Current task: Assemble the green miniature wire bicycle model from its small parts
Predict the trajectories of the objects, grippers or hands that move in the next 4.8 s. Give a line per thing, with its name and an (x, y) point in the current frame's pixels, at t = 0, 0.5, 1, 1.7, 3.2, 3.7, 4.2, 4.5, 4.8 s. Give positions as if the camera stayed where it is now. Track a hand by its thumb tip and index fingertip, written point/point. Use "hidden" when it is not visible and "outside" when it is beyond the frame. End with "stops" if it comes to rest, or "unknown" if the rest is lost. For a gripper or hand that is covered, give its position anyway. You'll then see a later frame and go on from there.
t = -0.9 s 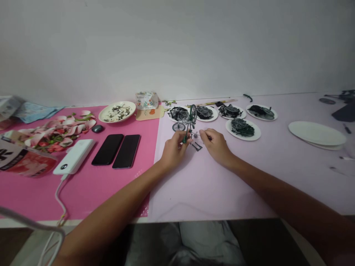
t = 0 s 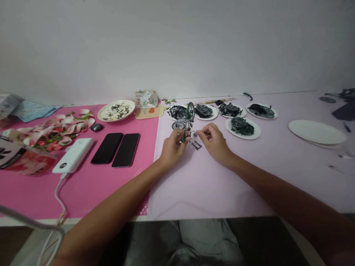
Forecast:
green miniature bicycle frame with wheel: (187, 123) (189, 123) (188, 123) (187, 123) (174, 121) (175, 121) (172, 119) (166, 115) (161, 114)
small black screwdriver: (206, 133) (205, 133) (205, 132) (206, 132) (203, 132) (203, 125) (220, 113) hidden hidden
left hand: (190, 138)/(187, 135) (189, 139)/(187, 136) (189, 139)/(186, 135) (188, 138)/(186, 135) (180, 131)/(171, 132) (181, 133)/(170, 133) (179, 130)/(168, 131) (174, 125)/(163, 127) (170, 123)/(159, 125)
right hand: (197, 131)/(202, 136) (201, 127)/(203, 142) (197, 132)/(201, 137) (200, 131)/(202, 127) (199, 133)/(195, 132) (207, 124)/(198, 121) (215, 118)/(213, 118) (206, 125)/(206, 128) (211, 119)/(207, 123)

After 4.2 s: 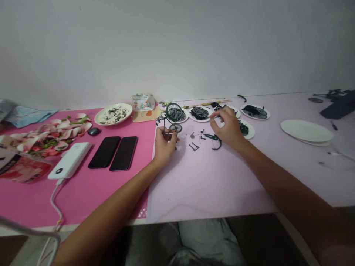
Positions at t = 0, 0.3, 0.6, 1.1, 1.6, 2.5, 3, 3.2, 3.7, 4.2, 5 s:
green miniature bicycle frame with wheel: (170, 122) (163, 118) (158, 117) (153, 117) (159, 119) (171, 120) (173, 120) (173, 120) (181, 122) (187, 127) (187, 127)
small black screwdriver: (216, 115) hidden hidden hidden hidden hidden hidden hidden (196, 135) (198, 133) (199, 133)
black chain loop: hidden (167, 155) (167, 155) (167, 155) (167, 155) (167, 155) (179, 157) (179, 158) (191, 137) (192, 136) (190, 139)
left hand: (176, 132)/(166, 133) (172, 128)/(160, 130) (167, 126)/(156, 128) (162, 125)/(152, 126) (168, 128)/(157, 129) (175, 132)/(167, 132) (176, 131)/(168, 132) (177, 132)/(168, 132) (183, 135)/(174, 135) (188, 139)/(181, 138) (193, 142)/(181, 139)
right hand: (211, 120)/(210, 120) (202, 127)/(203, 130) (207, 121)/(204, 125) (210, 125)/(213, 127) (209, 138)/(210, 137) (177, 167)/(171, 161) (181, 162)/(179, 163) (181, 161)/(182, 164) (195, 133)/(195, 137) (196, 132)/(196, 136) (192, 132)/(194, 137)

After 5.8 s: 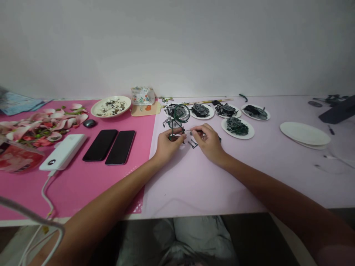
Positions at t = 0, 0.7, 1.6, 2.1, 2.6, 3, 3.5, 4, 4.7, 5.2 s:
small black screwdriver: (197, 132) (195, 134) (191, 133) (192, 134) (192, 136) (192, 137) (192, 136) (195, 137) (201, 137) (203, 133)
right hand: (193, 131)/(191, 131) (191, 134)/(188, 134) (192, 133)/(196, 139) (192, 136)/(194, 137) (192, 139)/(192, 138) (191, 139)/(194, 141) (192, 133)/(194, 146) (191, 136)/(193, 139) (191, 130)/(193, 145) (195, 128)/(195, 139)

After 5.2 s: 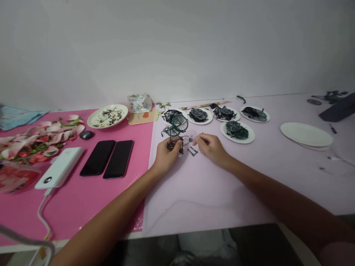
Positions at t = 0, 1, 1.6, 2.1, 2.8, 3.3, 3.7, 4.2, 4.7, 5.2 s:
green miniature bicycle frame with wheel: (175, 133) (175, 132) (179, 135) (179, 135) (180, 135) (181, 136) (181, 136) (181, 136) (185, 136) (184, 136)
left hand: (183, 140)/(182, 141) (180, 139)/(181, 140) (184, 141)/(184, 142) (186, 142)/(185, 143) (185, 142)/(185, 143) (186, 143)/(186, 144) (185, 142)/(185, 143) (186, 143)/(186, 143) (188, 140)/(189, 143) (189, 142)/(188, 145)
right hand: (194, 136)/(195, 146) (191, 144)/(200, 144) (190, 141)/(203, 138) (190, 141)/(203, 139) (189, 142)/(203, 140) (188, 142)/(202, 141) (190, 140)/(205, 141) (189, 141)/(204, 140) (190, 142)/(203, 143) (191, 141)/(207, 143)

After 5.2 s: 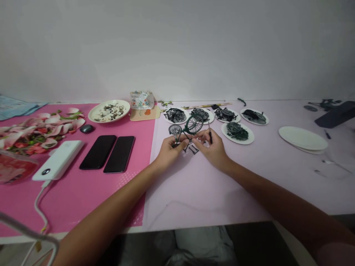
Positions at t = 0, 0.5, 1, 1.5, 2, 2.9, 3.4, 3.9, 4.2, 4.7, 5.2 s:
green miniature bicycle frame with wheel: (186, 134) (185, 133) (182, 132) (168, 125) (169, 126) (177, 130) (182, 133) (183, 135) (183, 136) (184, 136) (185, 134)
small black screwdriver: (210, 135) (208, 136) (207, 134) (231, 119) (225, 123) (213, 131) (207, 135) (207, 135) (208, 136) (207, 135) (210, 133)
green chain guard: hidden hidden hidden (210, 140) (209, 139) (193, 142) (190, 146) (187, 146) (187, 147) (187, 146) (186, 144)
left hand: (192, 140)/(190, 143) (192, 138)/(189, 141) (191, 138)/(189, 138) (175, 130)/(176, 132) (175, 131)/(177, 131) (184, 137)/(185, 135) (188, 140)/(189, 139) (189, 142)/(188, 142) (189, 142)/(189, 141) (187, 142)/(186, 142) (194, 150)/(192, 142)
right hand: (193, 140)/(209, 142) (191, 139)/(205, 142) (192, 138)/(205, 140) (215, 122)/(227, 123) (210, 143)/(214, 139) (194, 138)/(210, 135) (192, 143)/(206, 140) (188, 145)/(204, 142) (189, 143)/(205, 141) (189, 142)/(205, 139) (192, 140)/(208, 136)

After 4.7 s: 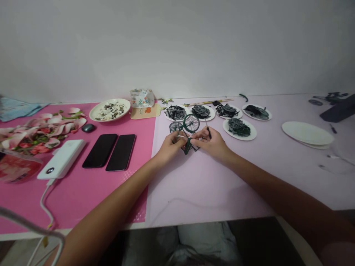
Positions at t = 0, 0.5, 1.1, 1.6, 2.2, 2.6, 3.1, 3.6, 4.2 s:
green miniature bicycle frame with wheel: (185, 133) (186, 131) (179, 127) (180, 127) (179, 128) (184, 132) (184, 133) (185, 131) (186, 130)
small black screwdriver: (209, 132) (212, 129) (202, 133) (201, 132) (204, 131) (202, 134) (203, 135) (207, 132) (207, 132)
green chain guard: (188, 143) (187, 141) (183, 136) (184, 136) (184, 136) (188, 139) stops
left hand: (188, 139)/(187, 139) (195, 147)/(194, 139) (190, 141)/(187, 134) (192, 142)/(187, 134) (192, 141)/(187, 134) (197, 145)/(195, 138) (198, 145)/(195, 137) (198, 145)/(193, 136) (195, 145)/(193, 135)
right hand: (191, 139)/(207, 136) (193, 137)/(209, 133) (197, 139)/(202, 140) (197, 140)/(201, 140) (205, 137)/(204, 137) (197, 138)/(200, 141) (195, 139)/(201, 141) (192, 142)/(204, 136) (192, 142)/(205, 136)

